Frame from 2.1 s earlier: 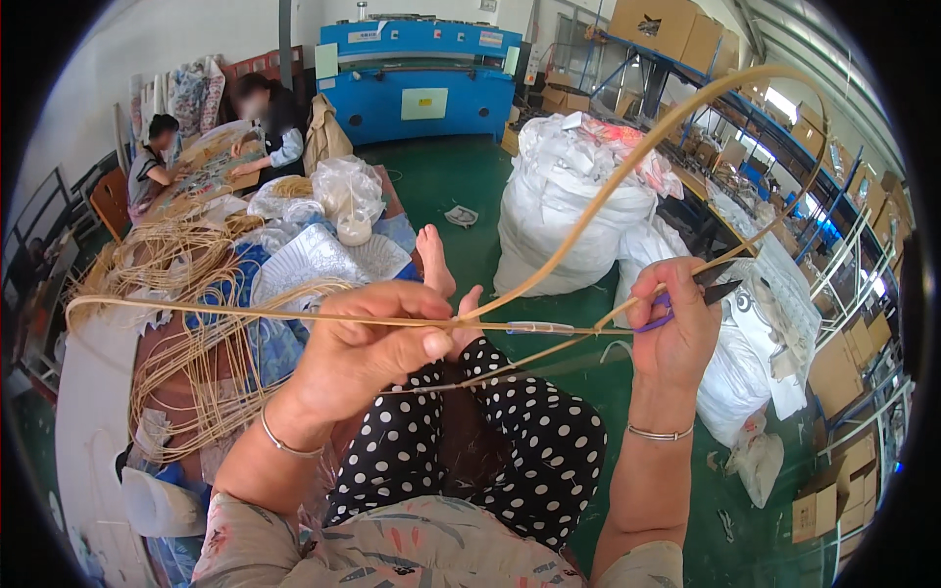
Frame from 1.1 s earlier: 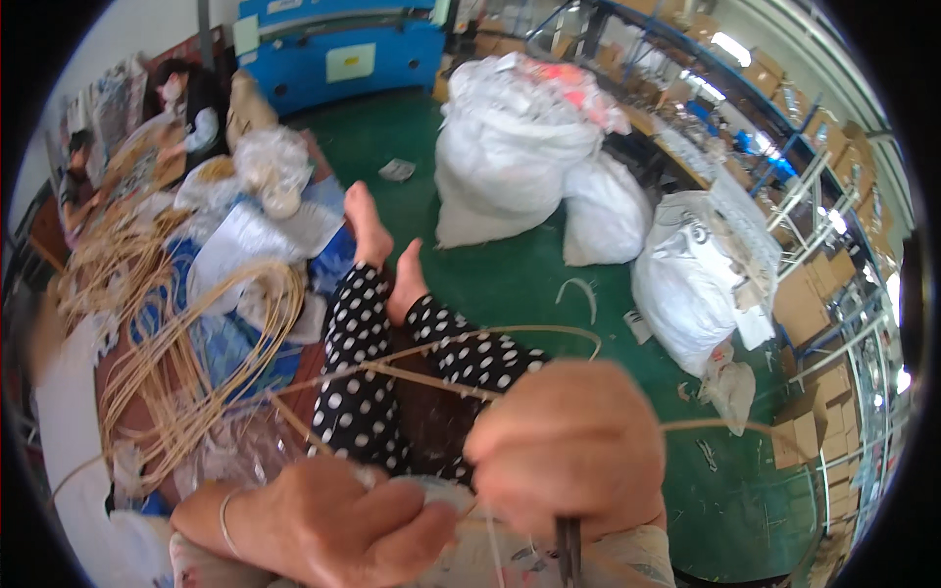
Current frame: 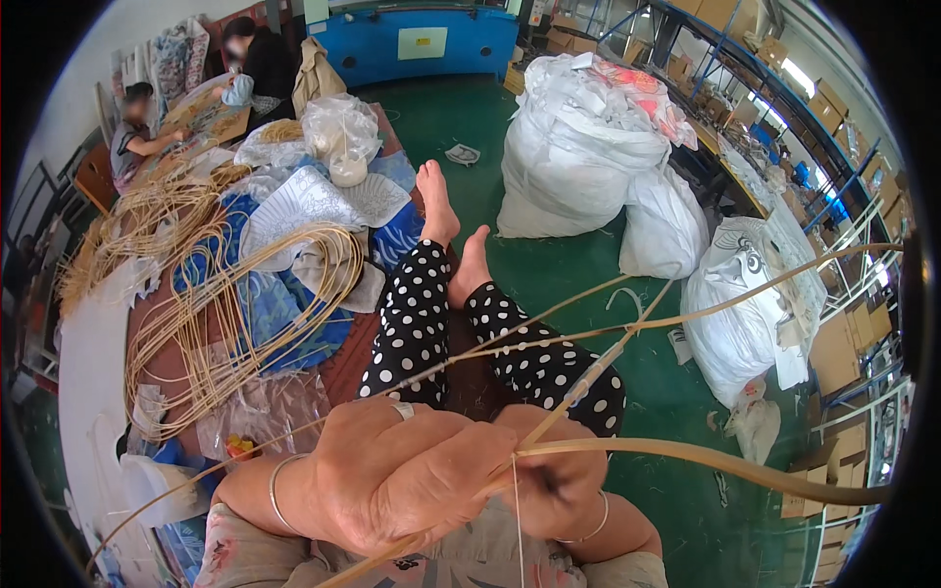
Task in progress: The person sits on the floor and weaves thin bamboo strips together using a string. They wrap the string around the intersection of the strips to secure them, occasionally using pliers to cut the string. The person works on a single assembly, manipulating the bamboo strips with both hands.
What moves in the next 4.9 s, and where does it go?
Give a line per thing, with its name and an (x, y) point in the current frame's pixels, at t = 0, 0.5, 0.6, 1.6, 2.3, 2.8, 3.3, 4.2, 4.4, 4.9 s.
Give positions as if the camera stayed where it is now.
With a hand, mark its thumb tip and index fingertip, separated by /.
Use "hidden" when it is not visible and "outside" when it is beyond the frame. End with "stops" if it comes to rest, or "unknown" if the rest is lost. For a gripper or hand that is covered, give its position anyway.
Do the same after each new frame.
bent bamboo strip frame: (537, 438) (520, 435) (526, 444) (434, 376) (507, 240) (515, 293) (553, 407) (509, 274) (483, 276) (519, 417)
purple-handled thread snips: (550, 479) (566, 446) (550, 409) hidden (549, 452) (595, 429) (575, 381) (543, 311) (531, 421) (551, 467)
white string: (518, 514) (516, 496) (512, 496) (452, 478) (435, 409) (566, 413) (579, 455) (481, 403) (456, 423) (519, 485)
left hand: (497, 475)/(498, 438) (494, 481)/(484, 440) (496, 486)/(493, 449) (392, 438)/(393, 407) (449, 277)/(459, 257) (475, 339)/(486, 315) (518, 437)/(526, 395) (477, 301)/(477, 294) (459, 298)/(458, 294) (510, 449)/(494, 428)
right hand: (488, 482)/(494, 450) (505, 453)/(500, 402) (506, 419)/(480, 371) outside (486, 464)/(503, 455) (584, 452)/(533, 464) outside/(570, 581) (487, 303)/(494, 321) (460, 406)/(485, 412) outside

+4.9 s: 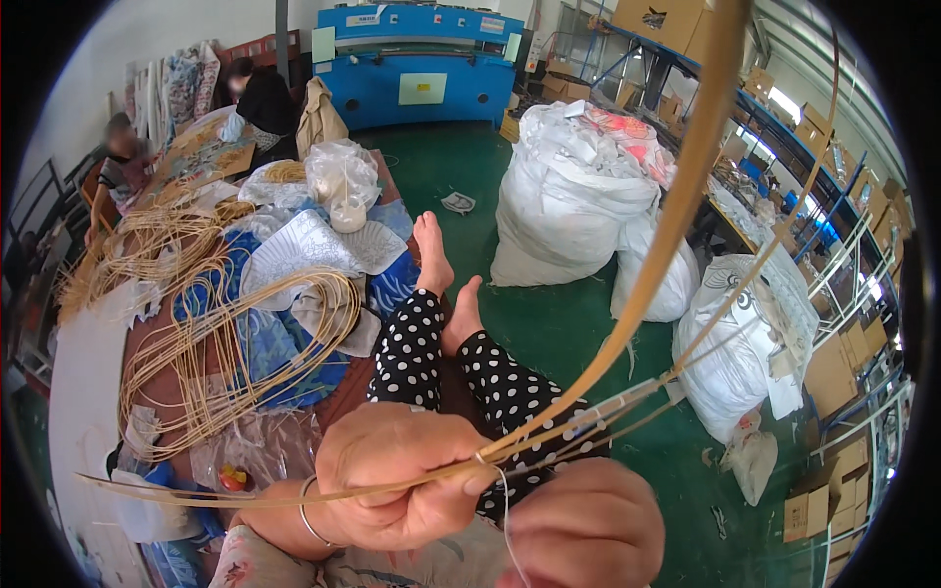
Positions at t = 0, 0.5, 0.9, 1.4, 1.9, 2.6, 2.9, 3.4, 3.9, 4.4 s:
bent bamboo strip frame: (500, 448) (511, 471) (485, 356) (477, 361) (488, 369) (462, 341) (489, 348) (461, 379) (447, 322) (438, 283)
purple-handled thread snips: (530, 494) (550, 536) (510, 420) (517, 425) (496, 406) (547, 423) (560, 408) (489, 436) hidden hidden
white string: (507, 522) (532, 527) (477, 476) (465, 478) (482, 484) hidden hidden hidden (517, 545) (517, 545)
left hand: (491, 475)/(478, 458) (494, 509)/(489, 472) (463, 389)/(463, 373) (464, 402)/(459, 372) (472, 420)/(463, 367) (232, 178)/(283, 175) (422, 409)/(419, 405) (452, 432)/(473, 411) unknown
right hand: outside (486, 494)/(512, 456) (463, 383)/(479, 379) (475, 428)/(504, 395) (485, 391)/(505, 375) (511, 419)/(501, 409) (523, 406)/(521, 401) (482, 446)/(495, 427) outside outside

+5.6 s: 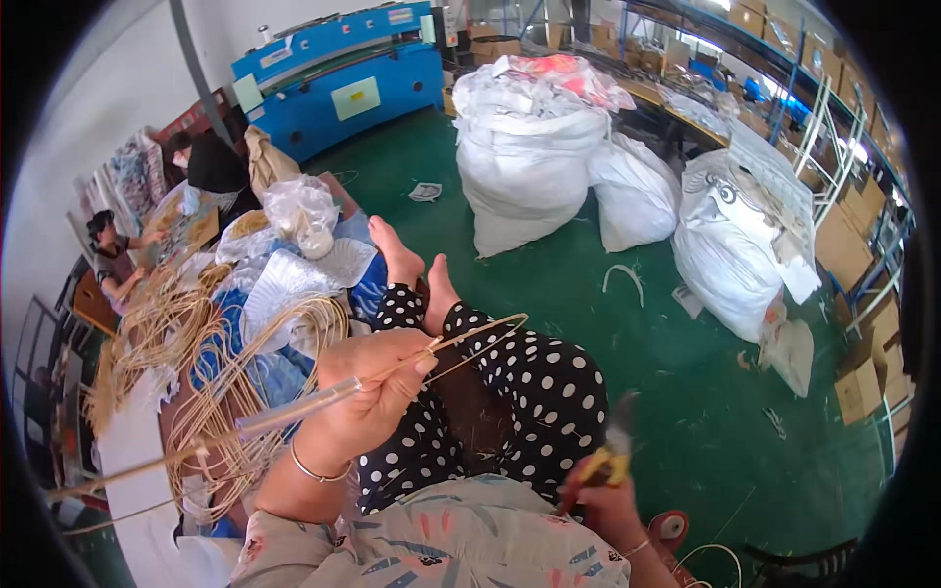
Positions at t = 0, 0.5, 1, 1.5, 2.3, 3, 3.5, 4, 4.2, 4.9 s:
bent bamboo strip frame: (279, 419) (217, 384) (227, 386) (268, 321) (259, 306) (258, 306) (256, 301) (272, 307) (276, 313) (232, 273)
red and yellow cutting pliers: (606, 459) (500, 408) (474, 398) (469, 385) (391, 374) (367, 378) (373, 382) (406, 369) (403, 374) (570, 332)
left hand: (429, 361)/(426, 353) (406, 366)/(406, 361) (414, 370)/(418, 366) (431, 350)/(432, 347) (439, 321)/(400, 258) (440, 323)/(397, 264) (445, 296)/(372, 224) (442, 328)/(408, 270) (441, 326)/(416, 270) (352, 249)/(353, 259)
right hand: (580, 497)/(583, 469) (525, 449)/(533, 407) (514, 434)/(521, 386) (515, 408)/(520, 378) (453, 409)/(457, 344) (446, 417)/(442, 351) (452, 419)/(444, 356) (457, 394)/(457, 344) (457, 391)/(452, 356) (565, 376)/(566, 346)

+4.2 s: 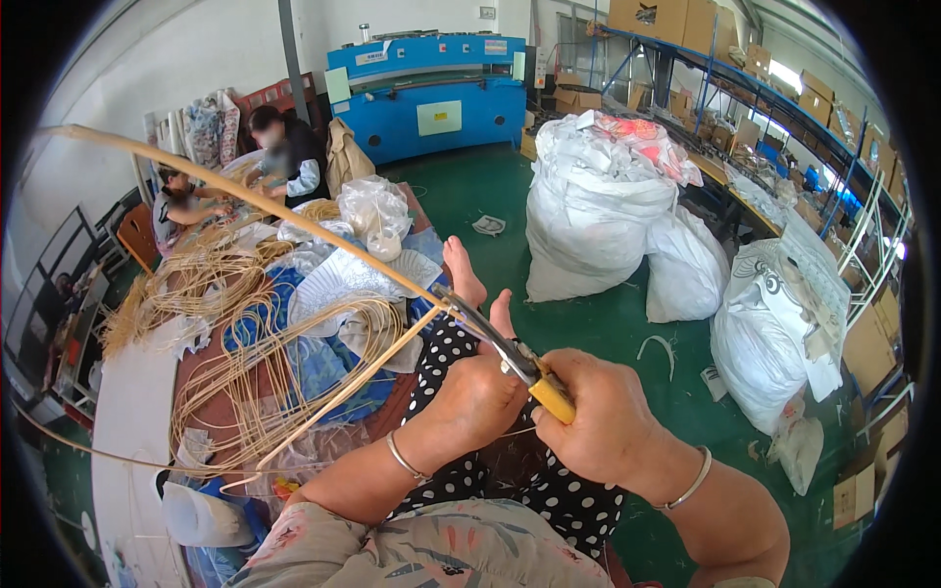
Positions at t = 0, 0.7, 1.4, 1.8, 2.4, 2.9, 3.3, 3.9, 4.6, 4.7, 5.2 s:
bent bamboo strip frame: (368, 301) (339, 250) (386, 413) (240, 246) (193, 289) (193, 289) (193, 289) (193, 289) (215, 302) (207, 316) (211, 312)
red and yellow cutting pliers: (535, 378) (646, 378) (629, 434) (659, 433) (667, 426) (662, 423) (677, 397) (662, 328) hidden hidden hidden
left hand: (524, 353)/(520, 299) (473, 265)/(467, 274) (435, 476)/(425, 474) (228, 325)/(225, 324) (289, 410)/(289, 412) (321, 417)/(313, 420) (307, 396)/(301, 403) (227, 374)/(225, 371) stops
right hand: (543, 408)/(545, 377) (617, 419)/(621, 395) (626, 455)/(615, 441) (504, 304)/(468, 325) (500, 292)/(464, 318) (495, 289)/(460, 316) (496, 290)/(460, 316) (446, 252)/(440, 257) (460, 258)/(455, 258) (453, 260)/(449, 261) (455, 261)/(451, 264)

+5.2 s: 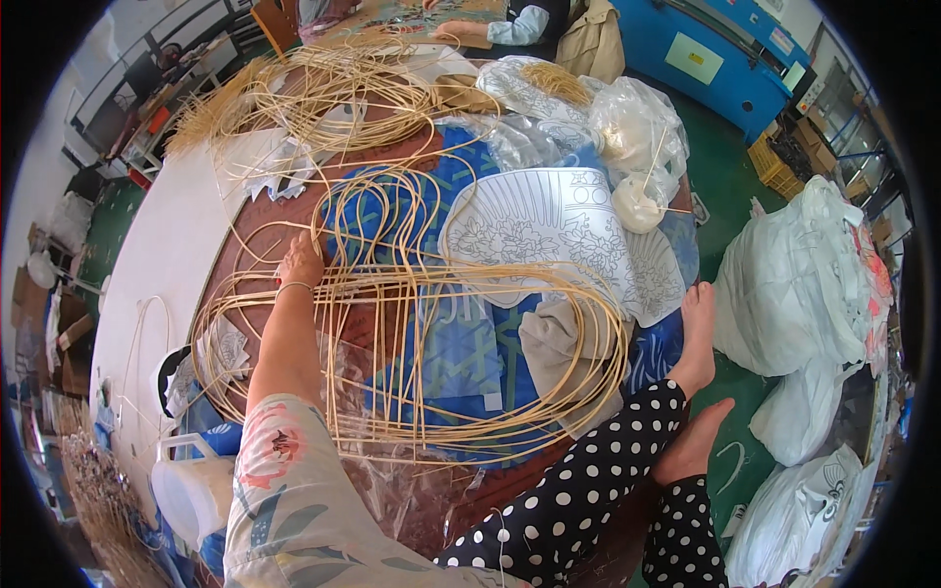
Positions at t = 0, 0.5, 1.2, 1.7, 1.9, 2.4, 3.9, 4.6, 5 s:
bent bamboo strip frame: (316, 169) (323, 170) (326, 82) (343, 106) (343, 106) (343, 106) (343, 106) hidden hidden
bent bamboo strip frame: (397, 301) (397, 301) (397, 301) (397, 301) (397, 301) (393, 327) (527, 489) hidden outside
red and yellow cutting pliers: hidden hidden outside (784, 584) outside outside outside outside outside
left hand: (311, 249)/(310, 239) (324, 253)/(323, 248) (326, 149)/(326, 150) (361, 225)/(357, 217) (409, 368)/(403, 364) (425, 405)/(419, 398) (542, 538)/(533, 534) unknown
right hand: (702, 295)/(694, 290) (702, 298)/(694, 296) (702, 296)/(696, 297) (716, 292)/(697, 283) (726, 307)/(701, 292) outside outside outside outside

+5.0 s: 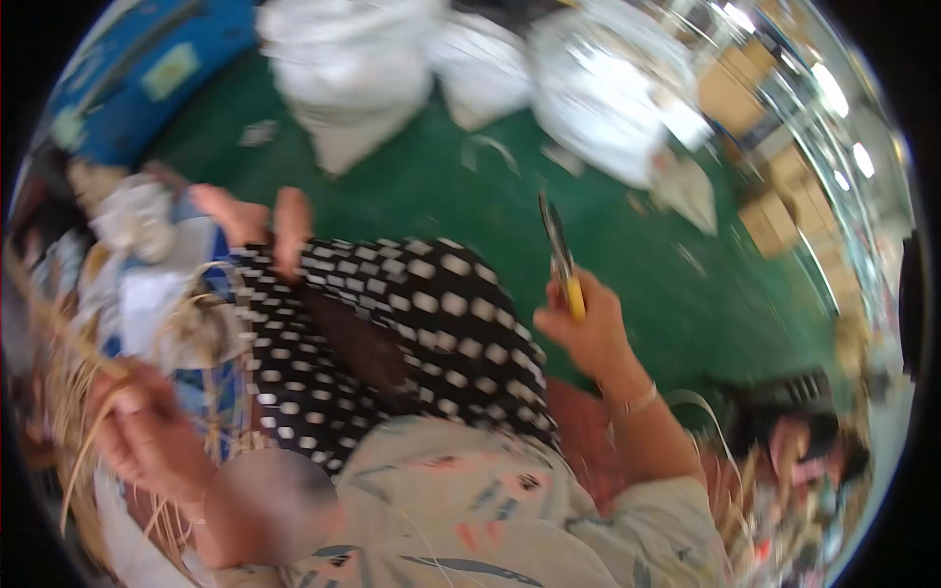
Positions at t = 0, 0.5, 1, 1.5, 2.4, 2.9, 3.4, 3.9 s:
bent bamboo strip frame: (103, 375) (249, 337) (290, 324) (293, 344) (275, 317) (283, 295) (283, 323) (279, 351)
red and yellow cutting pliers: (568, 282) (620, 430) (615, 451) stops
left hand: (121, 386)/(125, 370) (274, 343)/(273, 323) (316, 342)/(318, 328) (320, 349)/(318, 335) (294, 334)/(295, 322) (323, 314)/(321, 300) (318, 335)/(319, 321) (325, 349)/(319, 339)
right hand: (538, 325)/(551, 287) (606, 444)/(626, 443) (601, 458)/(630, 446) (555, 483)/(562, 477) (541, 502)/(540, 497) (513, 525)/(509, 527) (564, 475)/(572, 477) (567, 477)/(574, 470)

